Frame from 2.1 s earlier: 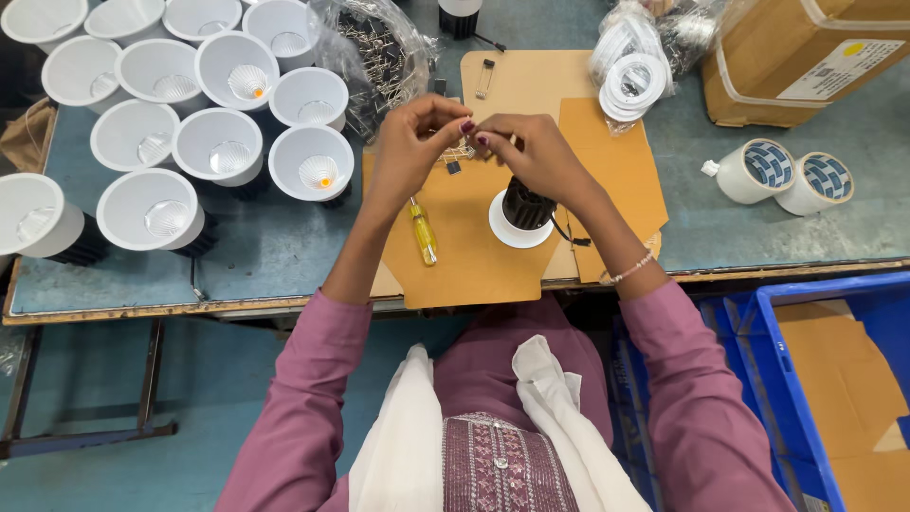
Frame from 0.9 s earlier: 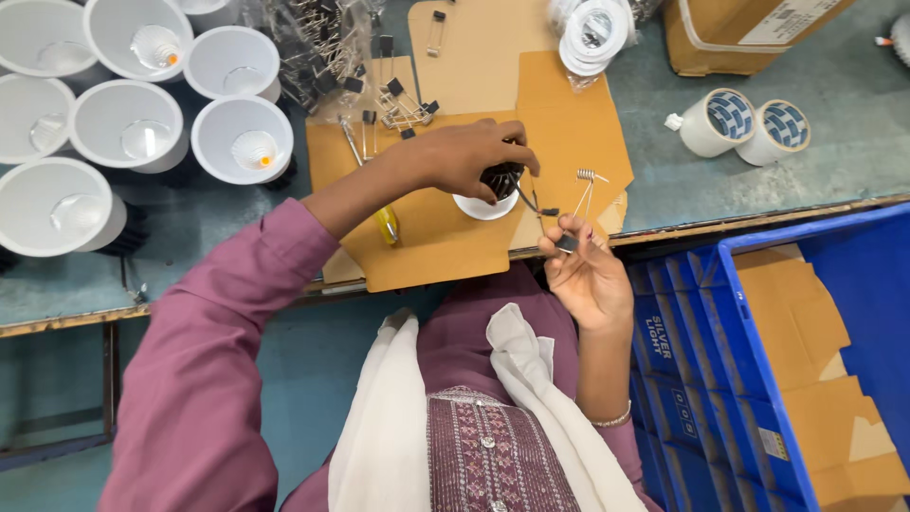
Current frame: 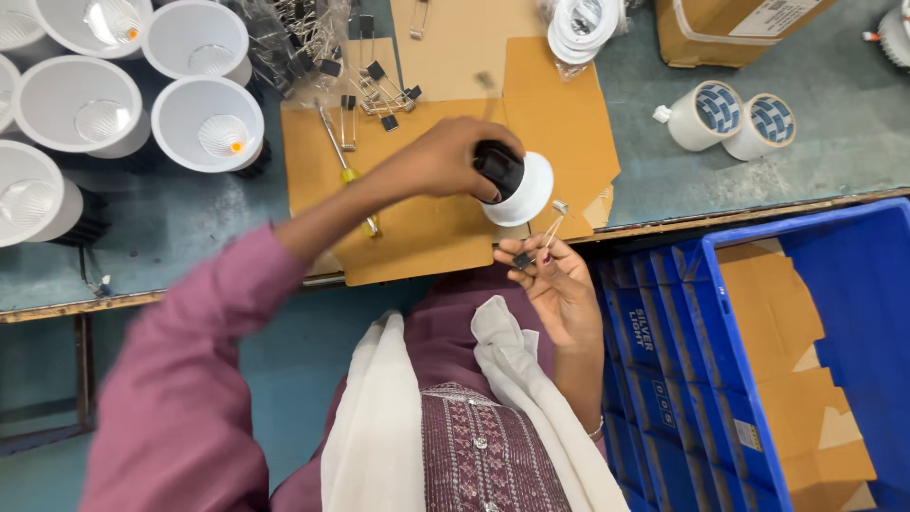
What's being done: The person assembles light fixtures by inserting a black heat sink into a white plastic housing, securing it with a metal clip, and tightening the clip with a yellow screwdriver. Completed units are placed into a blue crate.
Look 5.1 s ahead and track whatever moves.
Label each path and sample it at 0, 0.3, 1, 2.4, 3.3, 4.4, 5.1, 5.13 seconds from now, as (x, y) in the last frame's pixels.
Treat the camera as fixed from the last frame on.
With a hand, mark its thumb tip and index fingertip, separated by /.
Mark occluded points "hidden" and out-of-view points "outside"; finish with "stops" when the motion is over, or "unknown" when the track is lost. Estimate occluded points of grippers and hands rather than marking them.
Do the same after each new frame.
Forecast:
white light fixture with black heat sink: (509, 179) (478, 185) (483, 188) (495, 184) (497, 186) (477, 182) (463, 183) (463, 184)
yellow screwdriver: (347, 174) (347, 174) (347, 174) (347, 174) (347, 174) (347, 174) (401, 120) (414, 122)
metal spring clip with black tip: (542, 238) (495, 224) (478, 220) (504, 208) (517, 188) (499, 212) (475, 217) (475, 218)
left hand: (490, 197)/(517, 156) (460, 211)/(479, 167) (479, 179)/(487, 173) (491, 190)/(489, 175) (486, 195)/(494, 177) (391, 174)/(435, 132) (342, 62)/(363, 69) (348, 52)/(377, 74)
right hand: (547, 256)/(530, 247) (499, 238)/(486, 238) (480, 231)/(467, 237) (512, 221)/(508, 212) (517, 198)/(504, 168) (487, 213)/(492, 217) (462, 213)/(473, 223) (462, 213)/(473, 223)

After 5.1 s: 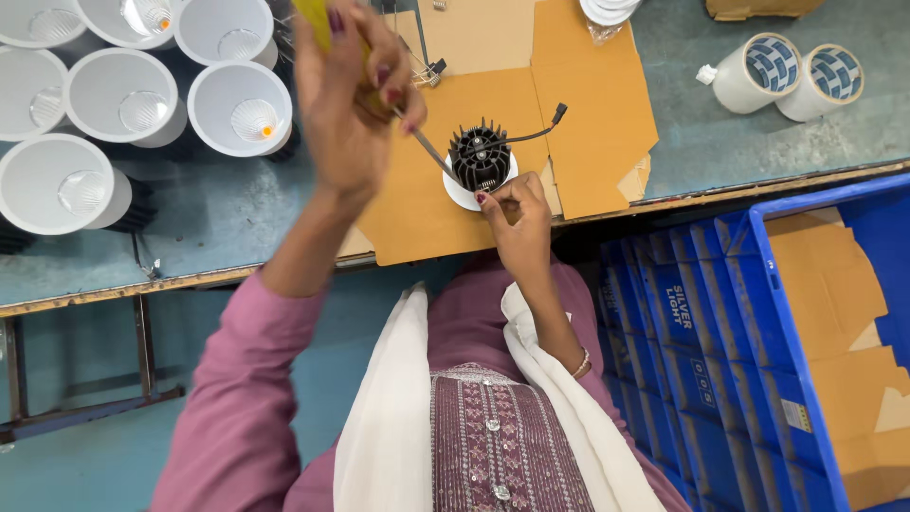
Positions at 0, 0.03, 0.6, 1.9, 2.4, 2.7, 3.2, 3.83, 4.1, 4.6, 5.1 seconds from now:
white light fixture with black heat sink: (481, 164) (480, 164) (484, 170) (480, 162) (479, 147) (477, 153) (495, 160) (518, 171) (592, 113) (707, 54) (688, 68)
yellow screwdriver: (381, 102) (395, 104) (479, 105) (525, 138) (544, 146) (572, 112) (558, 81) (556, 107) (465, 212) (388, 212) (383, 203)
metal spring clip with black tip: (495, 199) (494, 200) (495, 199) (506, 188) (506, 186) (506, 185) (508, 180) (515, 193) (605, 137) (729, 60) (690, 92)
left hand: (335, 39)/(360, 46) (340, 28)/(375, 50) (441, 40)/(478, 111) (561, 98)/(508, 144) (595, 145)/(537, 160) (610, 65)/(547, 123) (579, 23)/(531, 97) (584, 63)/(541, 128) (523, 291)/(490, 247) (414, 202)/(384, 172) (272, 149)/(238, 153)
right hand: (481, 195)/(493, 205) (481, 195)/(493, 205) (481, 196)/(496, 206) (484, 194)/(495, 203) (485, 200)/(494, 192) (488, 188)/(498, 205) (502, 180)/(498, 196) (481, 181)/(520, 145) (646, 123)/(596, 100) (718, 71)/(682, 53) (378, 111)/(395, 108)

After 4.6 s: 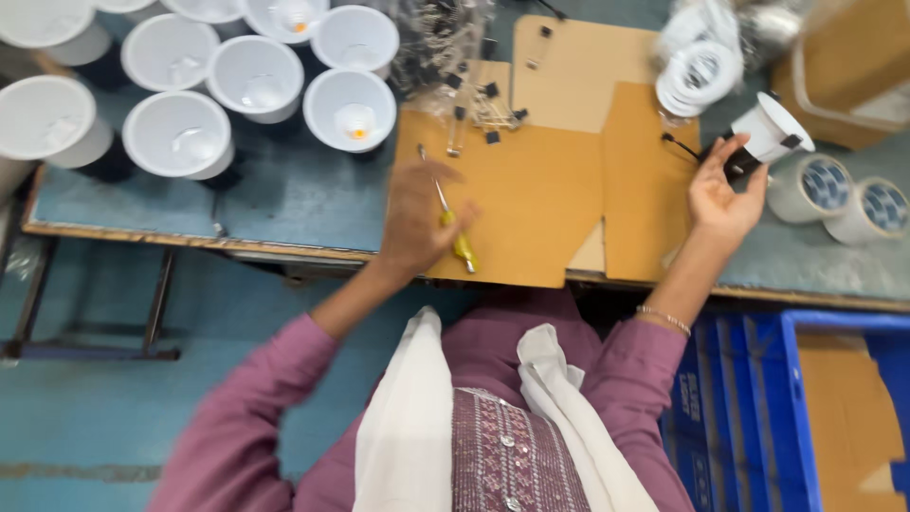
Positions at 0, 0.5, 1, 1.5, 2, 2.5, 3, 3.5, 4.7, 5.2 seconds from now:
white light fixture with black heat sink: (350, 112) (337, 106) (482, 159) (551, 174) (542, 177) (542, 177) (541, 177) (551, 195) (553, 203) (562, 197)
metal spring clip with black tip: (779, 146) (745, 158) stops
metal spring clip with black tip: (456, 131) (450, 124) (516, 167) (615, 231) (551, 258) (539, 258) (580, 264) (571, 253) (552, 227) (551, 232)
left hand: (472, 210)/(454, 176) (360, 136)/(332, 132) (480, 197)/(462, 181) (561, 234)/(564, 186) (546, 256)/(541, 247) (521, 237)/(515, 251) (532, 215)/(520, 159) (531, 227)/(538, 163) (545, 206)/(551, 191) (552, 203)/(546, 196)
right hand: (762, 158)/(731, 135) (452, 126)/(466, 128) (506, 149)/(510, 128) (609, 226)/(611, 203) (556, 263)/(552, 252) (541, 262)/(535, 259) (582, 277)/(558, 270) (574, 266)/(555, 261) (551, 239)/(536, 245) (548, 239)/(530, 251)

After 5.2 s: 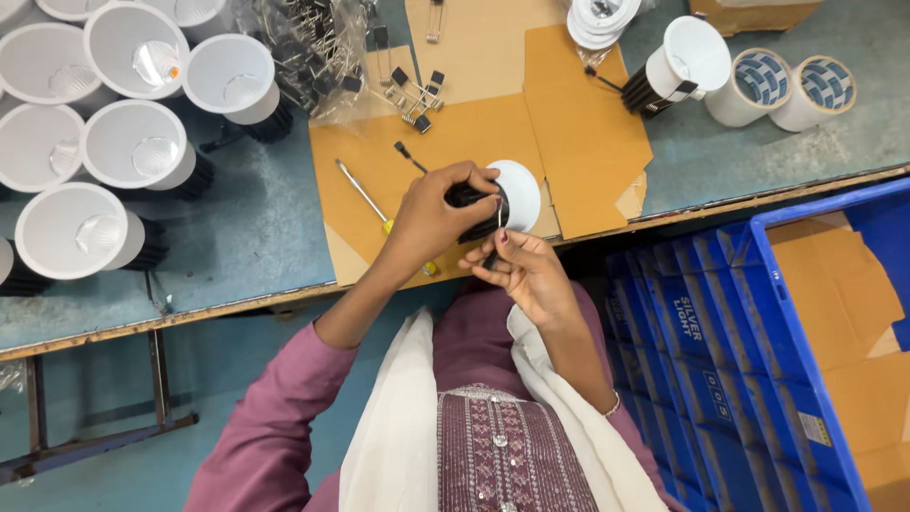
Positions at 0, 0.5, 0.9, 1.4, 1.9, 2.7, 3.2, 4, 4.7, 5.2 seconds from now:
white light fixture with black heat sink: (496, 198) (493, 203) (493, 202) (491, 200) (495, 208) (485, 205) (480, 205) (483, 204) (462, 198) (477, 210)
yellow screwdriver: (384, 219) (384, 219) (384, 219) (384, 219) (384, 219) (384, 219) (389, 193) (500, 142) (542, 124) (523, 126)
metal spring clip with black tip: (498, 233) (512, 217) (515, 208) (508, 204) (514, 201) (501, 236) stops
left hand: (494, 200)/(486, 194) (490, 210)/(480, 201) (490, 215)/(485, 205) (485, 215)/(485, 205) (484, 210)/(489, 183) (408, 224)/(435, 166) (411, 216)/(401, 177) (498, 90)/(501, 158) (584, 98)/(534, 147) (554, 68)/(524, 131)
right hand: (505, 233)/(490, 250) (516, 218)/(511, 217) (516, 217)/(500, 177) (515, 207)/(500, 186) (512, 213)/(518, 187) (487, 241)/(496, 243) (485, 235)/(492, 236) (483, 231)/(493, 232) (489, 230)/(486, 221) (502, 222)/(496, 237)

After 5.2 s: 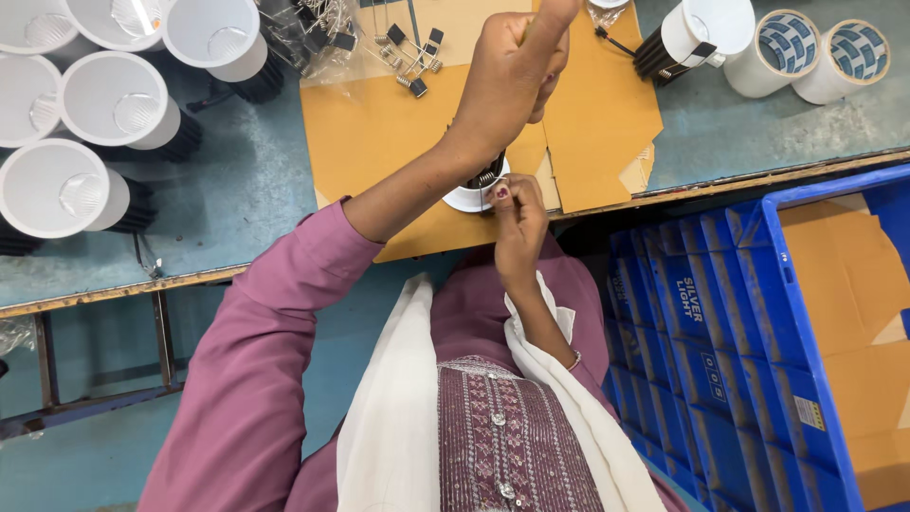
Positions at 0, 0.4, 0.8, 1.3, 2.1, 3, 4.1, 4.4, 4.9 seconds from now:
white light fixture with black heat sink: (475, 171) (475, 169) (473, 169) (496, 159) (517, 137) (517, 137) (517, 137) (517, 137) (531, 138)
yellow screwdriver: (526, 74) (531, 74) (529, 66) (455, 126) (338, 166) stops
metal spring clip with black tip: hidden hidden hidden hidden hidden (347, 17) (503, 212) (505, 222) (549, 202)
left hand: (563, 1)/(526, 80) (562, 4)/(525, 79) (569, 10)/(533, 81) (479, 114)/(485, 121) (418, 78)/(421, 69) outside (485, 193)/(492, 185) (494, 190)/(502, 190) (549, 169)/(544, 115)
right hand: (500, 184)/(494, 202) (506, 180)/(499, 196) (494, 184)/(504, 195) (470, 182)/(517, 131) (584, 166)/(576, 128) (592, 178)/(576, 167) (520, 199)/(511, 190) (508, 221)/(506, 201) (545, 212)/(533, 194)

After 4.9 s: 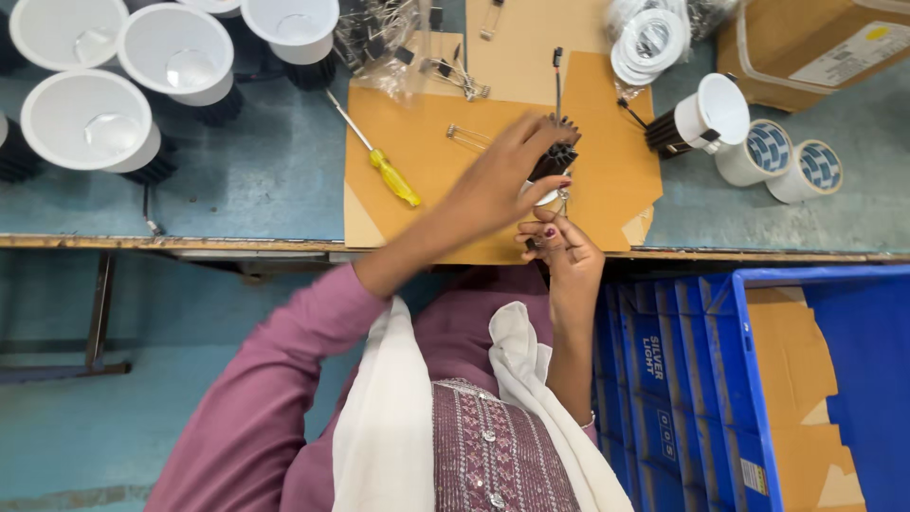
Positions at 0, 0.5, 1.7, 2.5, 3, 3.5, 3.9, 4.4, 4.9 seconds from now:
white light fixture with black heat sink: (549, 159) (550, 174) (514, 174) (512, 181) (515, 180) stops
metal spring clip with black tip: (552, 220) (568, 227) (503, 209) (503, 212) (506, 210) (501, 212) (492, 210) (509, 206) (524, 199)
left hand: (559, 189)/(564, 142) (555, 187)/(575, 131) (493, 174)/(507, 157) (503, 184)/(507, 171) (499, 183)/(504, 174) (500, 185)/(501, 172) (502, 181)/(496, 171) (501, 181)/(503, 169) (505, 180)/(507, 170)
right hand: (548, 228)/(537, 212) (569, 237)/(556, 219) (508, 215)/(490, 210) (501, 220)/(491, 222) (506, 221)/(499, 219) (498, 218)/(489, 218) (498, 212)/(479, 211) (509, 218)/(505, 213) (517, 205)/(530, 155)

